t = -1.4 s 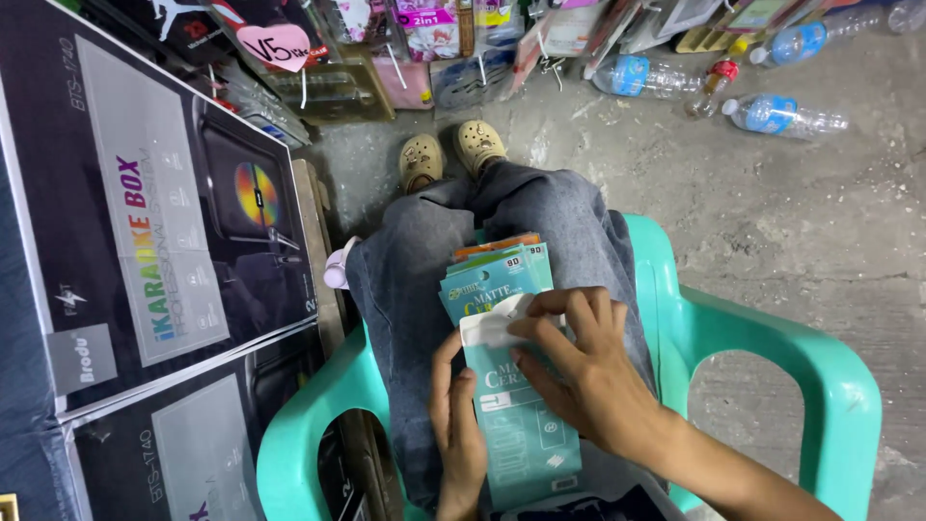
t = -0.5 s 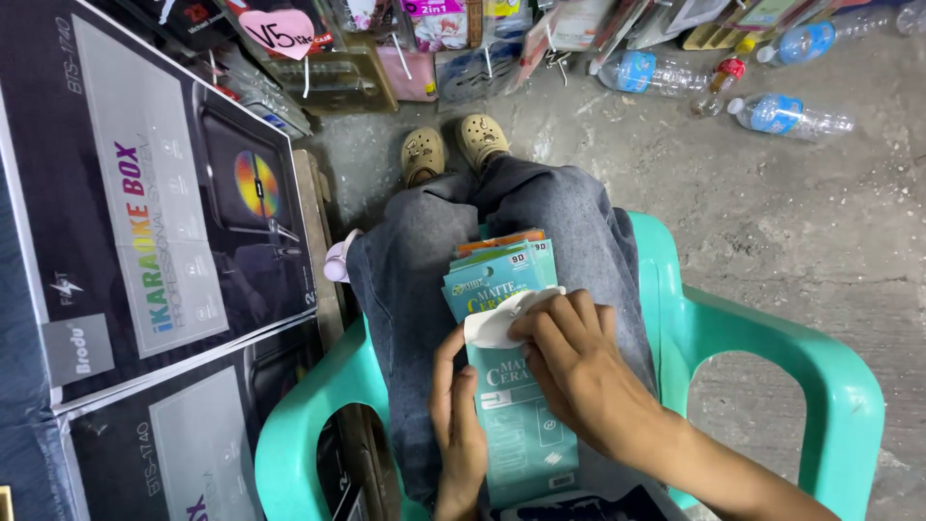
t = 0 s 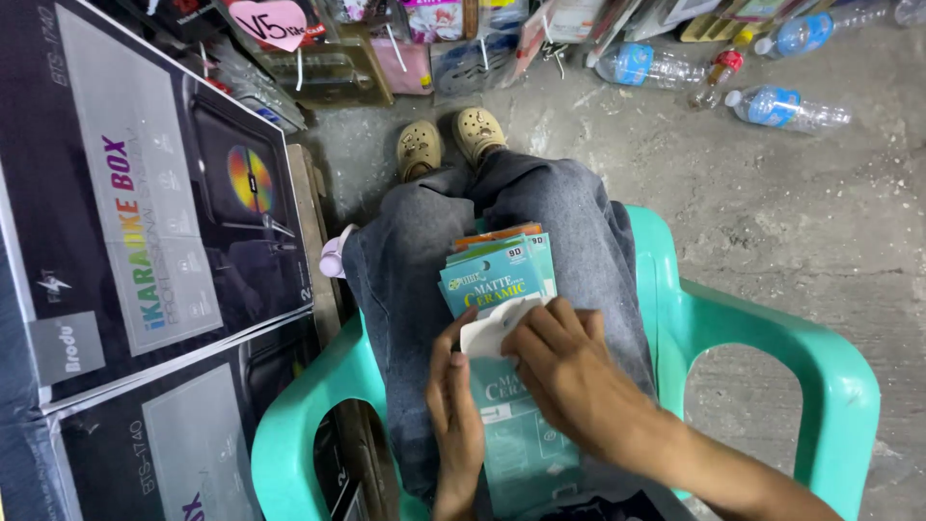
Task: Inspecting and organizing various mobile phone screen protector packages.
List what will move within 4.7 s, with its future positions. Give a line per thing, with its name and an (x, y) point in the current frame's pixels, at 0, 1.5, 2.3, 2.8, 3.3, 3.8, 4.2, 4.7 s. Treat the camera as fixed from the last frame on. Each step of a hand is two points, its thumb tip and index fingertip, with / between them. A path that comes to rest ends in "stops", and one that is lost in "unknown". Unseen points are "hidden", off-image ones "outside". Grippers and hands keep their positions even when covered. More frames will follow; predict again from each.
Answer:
light teal Matte Ceramic screen protector package: (522, 417) (531, 413) (541, 415) (542, 415) (537, 414) (544, 426) stops
left hand: (455, 356)/(474, 320) (463, 358)/(513, 340) (487, 370)/(532, 347) (473, 346)/(535, 326) (472, 344)/(535, 327) (470, 348)/(590, 356) (460, 346)/(574, 343) (468, 346)/(577, 349)
right hand: (520, 371)/(510, 354) (531, 368)/(515, 303) (540, 371)/(534, 359) (546, 374)/(533, 346) (536, 371)/(524, 341) (548, 334)/(551, 316) (561, 430)/(542, 358) (586, 409)/(534, 358)

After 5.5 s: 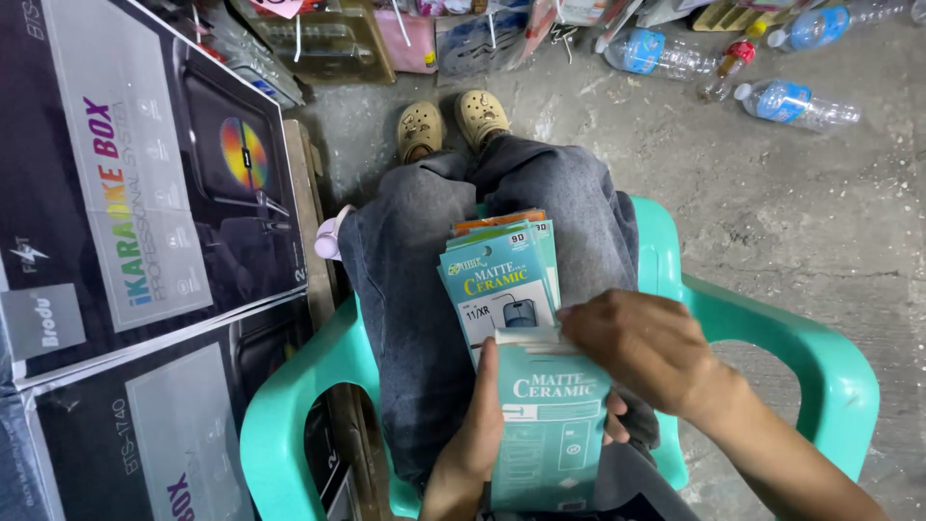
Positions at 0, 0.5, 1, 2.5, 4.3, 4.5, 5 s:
light teal Matte Ceramic screen protector package: (548, 423) (547, 423) (543, 417) (540, 414) (183, 429) outside outside
left hand: (481, 338)/(595, 354) (481, 338)/(598, 360) (475, 335)/(588, 347) (481, 338)/(567, 328) outside outside outside
right hand: (573, 374)/(570, 331) (570, 356)/(566, 331) (577, 405)/(551, 344) (577, 406)/(546, 338) (314, 463)/(277, 377) outside/(9, 413) outside

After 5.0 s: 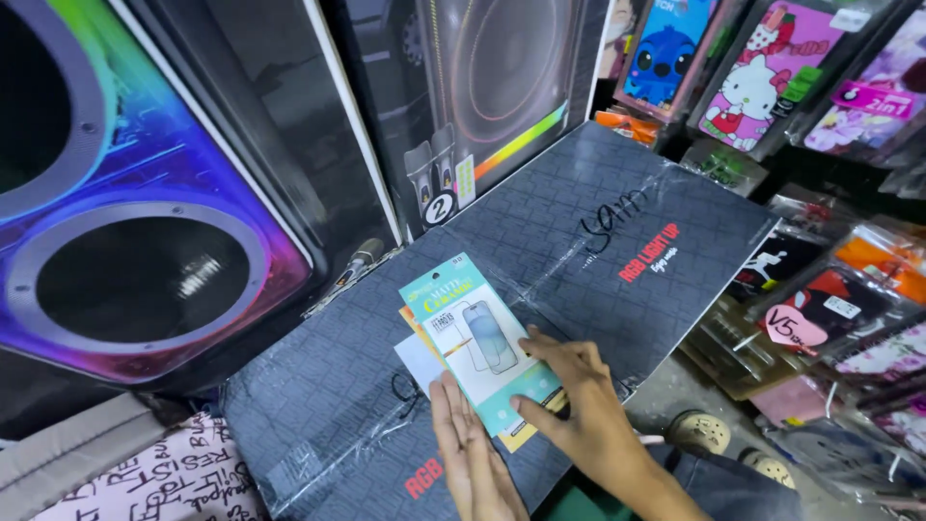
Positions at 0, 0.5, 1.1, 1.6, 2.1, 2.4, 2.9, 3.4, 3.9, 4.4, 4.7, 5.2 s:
light teal Matte Ceramic screen protector package: (479, 343) (524, 332) hidden hidden hidden hidden hidden hidden hidden hidden hidden hidden
left hand: (473, 425)/(436, 385) (467, 474)/(455, 435) outside outside outside outside outside outside outside outside outside outside
right hand: (517, 407)/(525, 343) (624, 416)/(621, 367) outside outside outside outside outside outside outside outside outside outside

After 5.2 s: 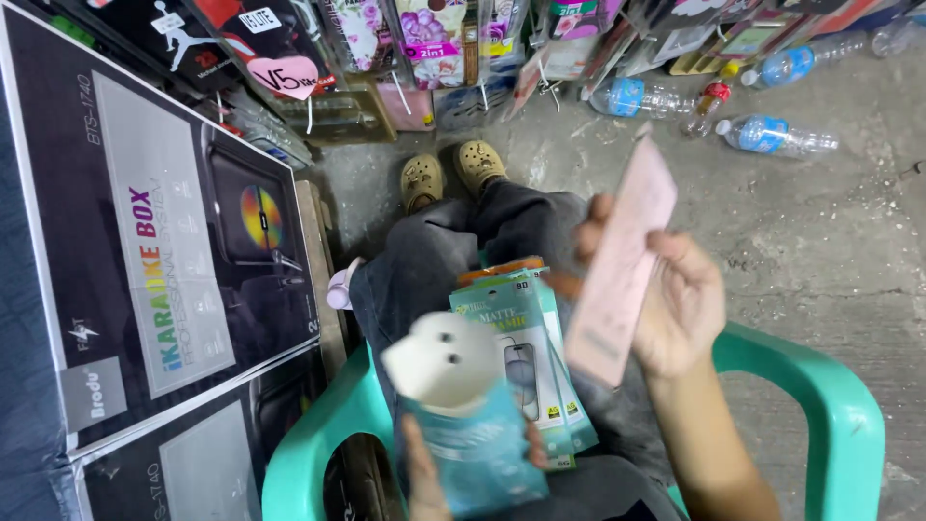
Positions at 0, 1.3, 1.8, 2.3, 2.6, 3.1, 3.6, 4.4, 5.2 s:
blue-teal Matte Ceramic 11/XR package: (472, 427) (459, 418) (501, 424) (511, 431) (520, 440) (516, 423) (521, 423) (529, 427) (526, 438)
pink-backed screen protector with black rim: (622, 260) (561, 322) (605, 288) (603, 300) (562, 335) (522, 395) (525, 396) hidden hidden
left hand: (401, 412)/(518, 401) (394, 399)/(492, 376) (440, 424)/(538, 393) (452, 426)/(543, 392) (463, 428)/(557, 392) (455, 410)/(556, 391) (455, 413)/(561, 394) (450, 395)/(566, 389) (449, 386)/(566, 382)
right hand: (669, 240)/(619, 201) (572, 302)/(508, 281) (625, 287)/(614, 255) (624, 318)/(692, 246) (598, 340)/(657, 252) (558, 401)/(533, 368) (570, 431)/(545, 398) (546, 379)/(520, 303) (535, 371)/(534, 316)

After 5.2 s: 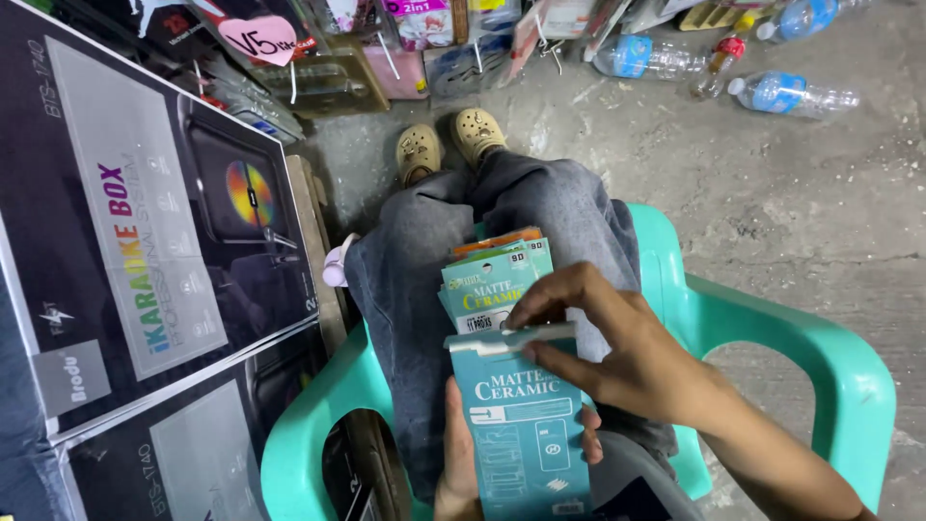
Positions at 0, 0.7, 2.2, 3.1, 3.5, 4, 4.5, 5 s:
blue-teal Matte Ceramic 11/XR package: (524, 426) (524, 426) (529, 435) (261, 426) outside outside outside hidden
green-teal Matte Ceramic 11 Pro/XS package: (491, 294) (491, 294) (491, 294) (491, 294) (491, 294) (491, 294) (491, 294) (515, 351)
left hand: (445, 371)/(565, 366) (445, 372)/(565, 360) (443, 392)/(568, 378) (239, 476)/(182, 462) outside outside (476, 390)/(423, 347) (536, 371)/(451, 319)
right hand: (533, 358)/(532, 302) (562, 430)/(529, 359) (558, 392)/(542, 378) (349, 385)/(316, 350) outside outside (467, 312)/(441, 280) (548, 341)/(555, 271)

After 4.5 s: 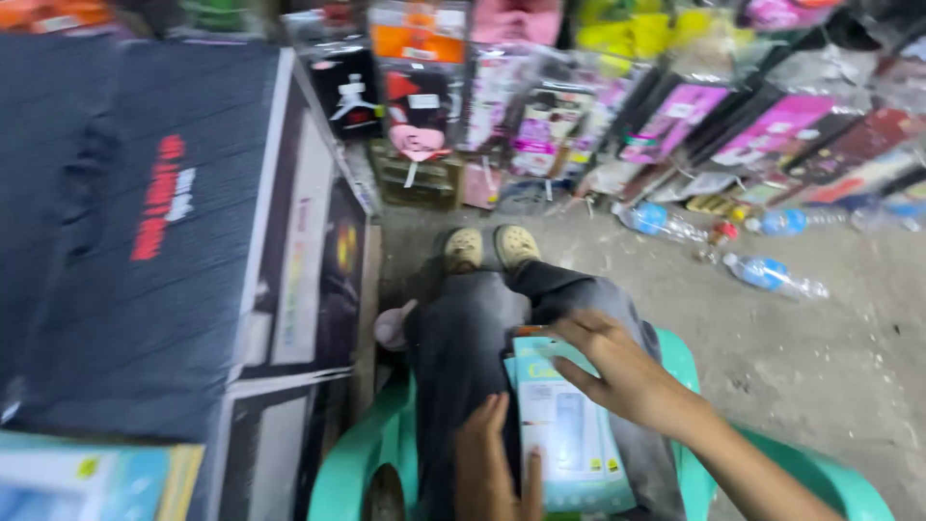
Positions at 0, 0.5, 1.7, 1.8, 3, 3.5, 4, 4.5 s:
green-teal Matte Ceramic 11 Pro/XS package: (567, 427) (576, 417) (611, 460) (615, 463) (633, 476) outside (643, 518) (624, 500)
left hand: (532, 448)/(495, 397) (591, 440)/(525, 377) (544, 413)/(639, 419) (549, 420)/(642, 425) (581, 492)/(632, 467) (622, 520)/(640, 501) outside/(628, 465) (578, 500)/(630, 482)
right hand: (551, 371)/(536, 339) (606, 415)/(619, 357) (665, 417)/(668, 382) (670, 413)/(674, 386) (705, 482)/(711, 457) outside/(719, 492) outside/(704, 492) outside/(704, 492)

